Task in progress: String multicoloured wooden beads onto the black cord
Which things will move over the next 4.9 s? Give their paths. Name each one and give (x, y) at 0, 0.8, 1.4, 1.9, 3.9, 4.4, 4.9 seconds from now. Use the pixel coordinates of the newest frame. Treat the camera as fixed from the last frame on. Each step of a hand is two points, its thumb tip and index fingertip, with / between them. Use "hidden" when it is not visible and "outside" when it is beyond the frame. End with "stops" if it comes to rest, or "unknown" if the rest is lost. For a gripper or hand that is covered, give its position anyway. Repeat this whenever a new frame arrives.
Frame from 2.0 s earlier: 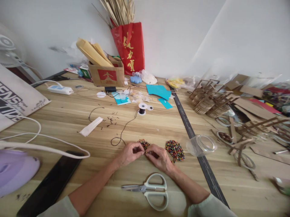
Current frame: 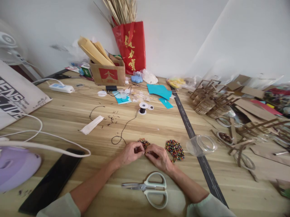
black cord: (120, 137) (120, 137) (120, 137) (120, 137) (126, 135) (126, 136) (128, 135)
right hand: (146, 153)/(145, 155) (146, 153)/(145, 154) (146, 154)/(145, 155) (146, 155)/(145, 156) (146, 156)/(144, 157) (146, 157)/(145, 158) (146, 163)/(143, 163)

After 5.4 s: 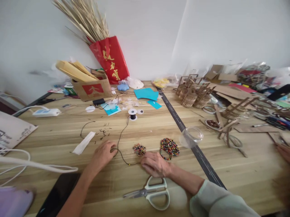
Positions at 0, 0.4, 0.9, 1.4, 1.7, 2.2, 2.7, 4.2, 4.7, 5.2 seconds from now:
black cord: (118, 149) (119, 145) (115, 163) (118, 149) (112, 166) stops
yellow wooden bead: (129, 165) (131, 155) (130, 166) (131, 168) (133, 169) (135, 172) stops
left hand: (115, 149)/(116, 147) (112, 145)/(112, 148) (113, 170)/(115, 169) (134, 159)/(137, 155) (141, 162)/(142, 163) (142, 159)/(141, 160) (139, 160)/(141, 161) (139, 160)/(138, 162) stops
right hand: (143, 166)/(142, 167) (143, 164)/(142, 166) (143, 161)/(142, 164) (143, 160)/(141, 162) (143, 160)/(140, 161) (145, 154)/(145, 156) (145, 157)/(144, 159) (142, 160)/(141, 162) stops

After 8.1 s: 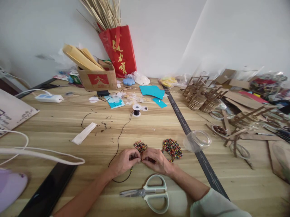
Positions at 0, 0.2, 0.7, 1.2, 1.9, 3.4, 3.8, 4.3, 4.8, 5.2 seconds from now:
right hand: (142, 161)/(142, 162) (142, 161)/(142, 162) (142, 161)/(142, 162) (142, 161)/(142, 161) (143, 163)/(141, 163) (150, 147)/(148, 147) (150, 152)/(149, 153) (150, 154)/(148, 154) (149, 154)/(147, 154) (147, 154)/(146, 155)

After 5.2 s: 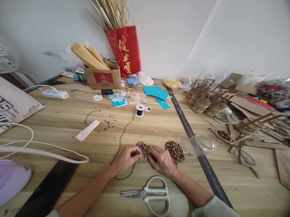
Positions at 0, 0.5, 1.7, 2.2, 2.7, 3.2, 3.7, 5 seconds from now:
right hand: (149, 155)/(148, 156) (146, 158)/(144, 159) stops

